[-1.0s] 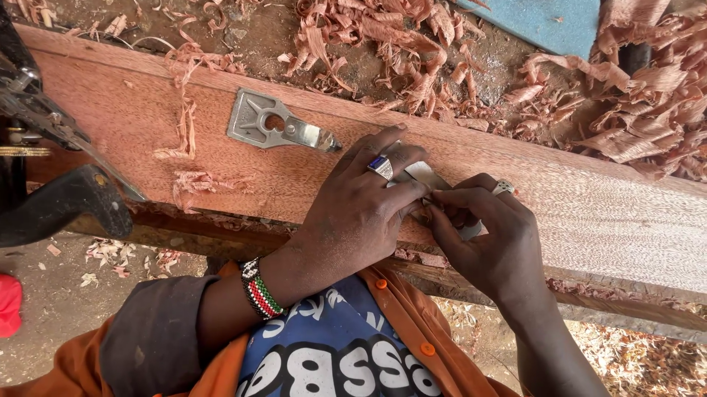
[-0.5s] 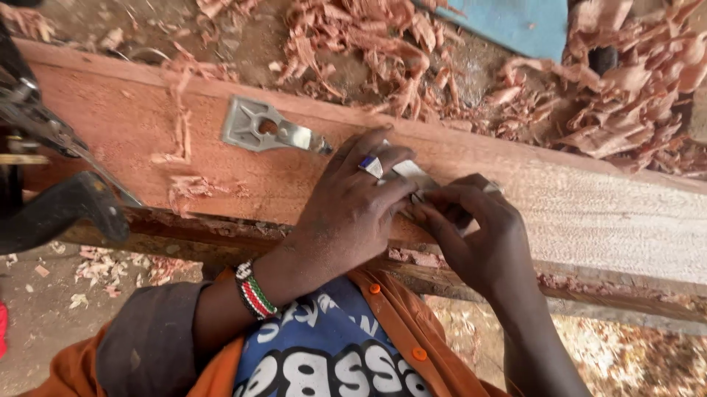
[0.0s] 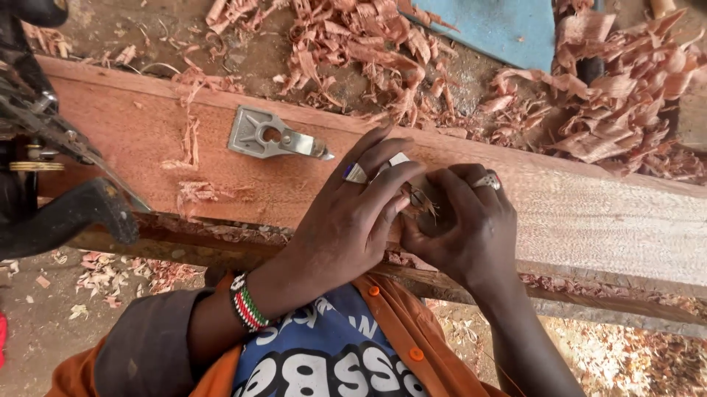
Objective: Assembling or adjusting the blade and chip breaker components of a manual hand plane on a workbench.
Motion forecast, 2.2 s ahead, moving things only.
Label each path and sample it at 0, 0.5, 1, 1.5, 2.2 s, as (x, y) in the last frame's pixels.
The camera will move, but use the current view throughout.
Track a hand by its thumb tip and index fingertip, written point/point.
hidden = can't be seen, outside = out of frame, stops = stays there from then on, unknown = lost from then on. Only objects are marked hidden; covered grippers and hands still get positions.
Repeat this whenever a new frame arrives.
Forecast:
steel plane blade and chip breaker assembly: (421, 200) (417, 188) (406, 198) (391, 198) (320, 216)
left hand: (397, 204)/(417, 165) (364, 212)/(353, 170) (420, 215)/(413, 182) (398, 181)/(404, 171) (297, 186)/(358, 146)
right hand: (417, 214)/(435, 173) (414, 204)/(432, 166) (440, 220)/(414, 209) (423, 224)/(402, 226) (330, 260)/(344, 210)

